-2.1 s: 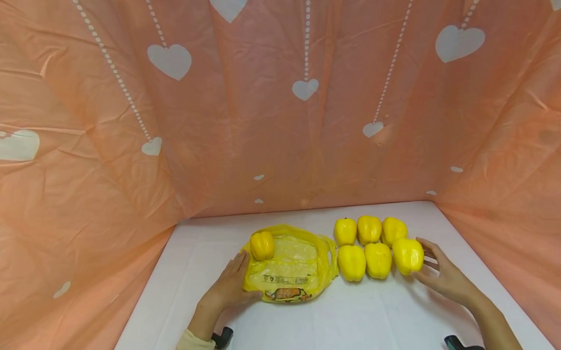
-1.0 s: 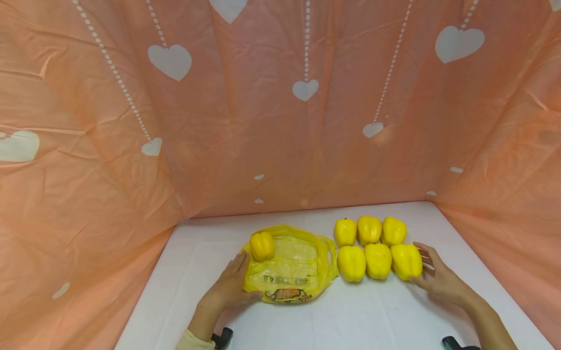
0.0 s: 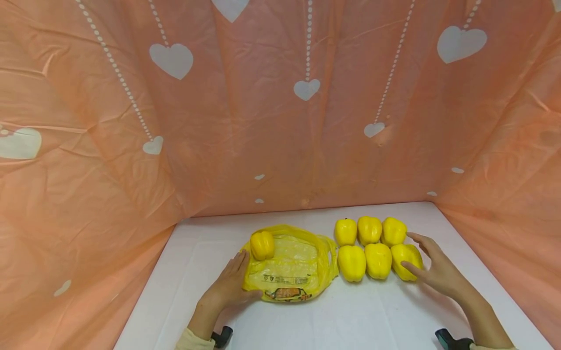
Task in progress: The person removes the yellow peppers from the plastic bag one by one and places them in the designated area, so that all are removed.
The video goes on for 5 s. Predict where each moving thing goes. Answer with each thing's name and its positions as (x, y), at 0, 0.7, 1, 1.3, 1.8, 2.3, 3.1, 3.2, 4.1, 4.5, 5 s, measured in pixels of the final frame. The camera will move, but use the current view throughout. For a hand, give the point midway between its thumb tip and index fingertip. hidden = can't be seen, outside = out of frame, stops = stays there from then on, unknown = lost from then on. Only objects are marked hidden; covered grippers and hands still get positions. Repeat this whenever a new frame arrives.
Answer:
right hand: (400, 250) (378, 243) (364, 242) (350, 240) (327, 239) (310, 240) (291, 241) (288, 241) (272, 242) (268, 243) (263, 244)

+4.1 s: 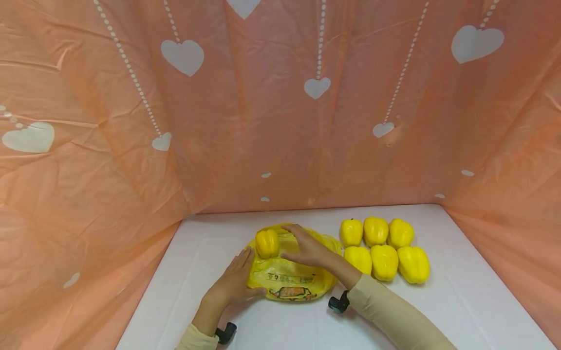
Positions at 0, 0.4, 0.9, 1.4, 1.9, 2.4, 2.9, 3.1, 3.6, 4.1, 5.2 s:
yellow bell pepper: (267, 243) (267, 243) (267, 243) (267, 242) (267, 243) (268, 244) (269, 243) (271, 243) (277, 243) (286, 247) (306, 254)
right hand: (278, 241) (273, 241) (268, 243) (267, 242) (267, 243) (268, 244) (270, 244) (270, 244) (277, 244) (286, 247) (307, 255)

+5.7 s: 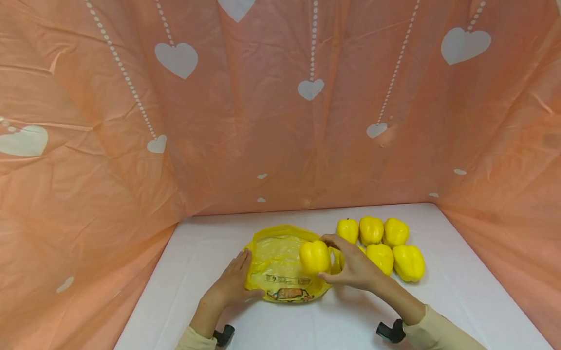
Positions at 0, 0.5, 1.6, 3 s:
yellow bell pepper: (315, 258) (328, 264) (353, 294) hidden
right hand: (316, 257) (331, 264) (354, 296) unknown

